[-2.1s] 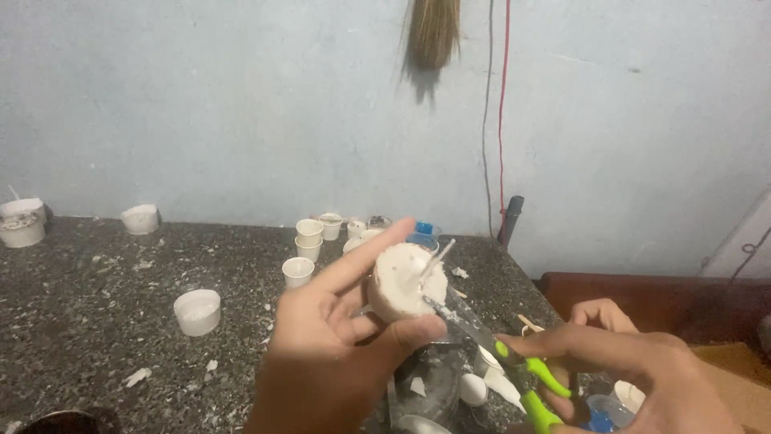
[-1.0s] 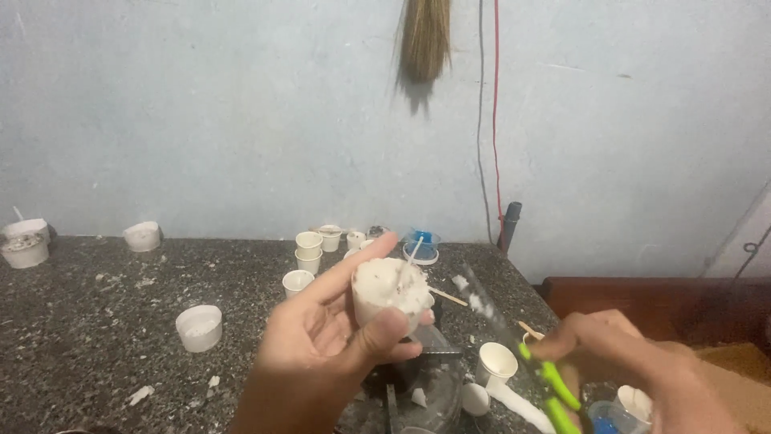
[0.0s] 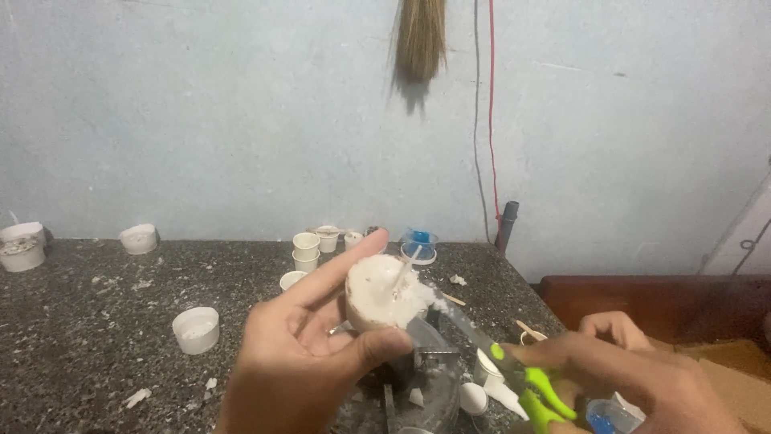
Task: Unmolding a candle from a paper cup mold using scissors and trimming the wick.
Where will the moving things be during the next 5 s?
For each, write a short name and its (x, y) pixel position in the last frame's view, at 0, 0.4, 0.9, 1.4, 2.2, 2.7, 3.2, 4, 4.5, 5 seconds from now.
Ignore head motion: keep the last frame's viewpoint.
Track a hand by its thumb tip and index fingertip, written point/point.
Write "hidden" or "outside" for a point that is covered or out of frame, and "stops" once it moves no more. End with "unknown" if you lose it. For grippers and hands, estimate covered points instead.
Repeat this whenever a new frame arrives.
white wax candle: (385, 294) (386, 293) (380, 298) (371, 301) (386, 305) (366, 299) (359, 285) (370, 303) (372, 295) (372, 297)
green-handled scissors: (504, 363) (504, 378) (473, 372) (482, 348) (477, 379) (474, 373) (479, 359) (464, 383) (468, 380) (468, 375)
left hand: (409, 337)/(377, 238) (413, 344)/(386, 240) (415, 344)/(384, 244) (395, 324)/(370, 251) (424, 364)/(396, 248) (396, 360)/(366, 245) (385, 328)/(358, 234) (401, 363)/(375, 252) (405, 337)/(369, 242) (404, 328)/(369, 244)
right hand: outside/(498, 368) (530, 425)/(502, 398) outside/(468, 387) (532, 394)/(481, 340) outside/(476, 398) outside/(485, 375) outside/(483, 372) outside/(455, 388) outside/(464, 381) outside/(464, 381)

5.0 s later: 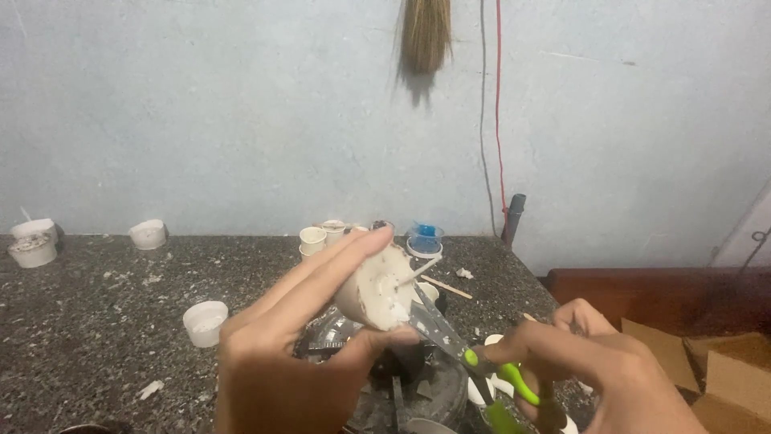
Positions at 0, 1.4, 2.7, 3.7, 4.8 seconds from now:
green-handled scissors: (475, 366) (483, 382) (505, 363) (461, 374) (462, 372)
left hand: (410, 320)/(375, 236) (393, 322)/(384, 231) (411, 344)/(391, 256) (396, 328)/(381, 258) (395, 305)/(366, 266)
right hand: outside/(470, 373) (528, 409)/(511, 368) (533, 411)/(511, 348) outside/(493, 352) outside/(440, 392)

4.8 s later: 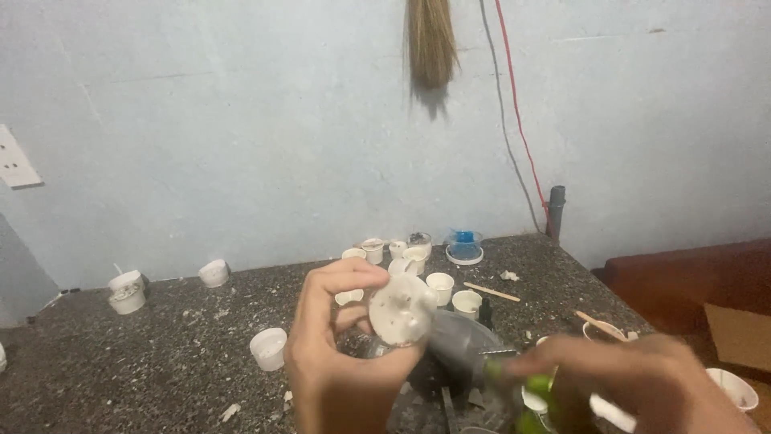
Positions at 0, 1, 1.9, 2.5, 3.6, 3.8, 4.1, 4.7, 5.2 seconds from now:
white wax candle: (400, 310) (399, 302) (416, 304) (416, 310) (388, 327) (385, 333) (387, 328) (389, 342) (381, 334)
green-handled scissors: (496, 376) (512, 361) (517, 360) (516, 361) (497, 382) (495, 384) (500, 382) (504, 389) (501, 383)
left hand: (419, 318)/(386, 286) (429, 320)/(384, 275) (438, 350)/(425, 253) (435, 352)/(427, 268) (463, 354)/(423, 305) (463, 349)/(418, 310) (463, 360)/(423, 303) (468, 369)/(429, 321) (456, 355)/(418, 320)
right hand: outside/(477, 397) outside/(514, 379) outside/(510, 378) outside/(519, 373) outside/(489, 383) outside/(490, 378) outside/(493, 389) outside/(500, 388) outside/(493, 373)

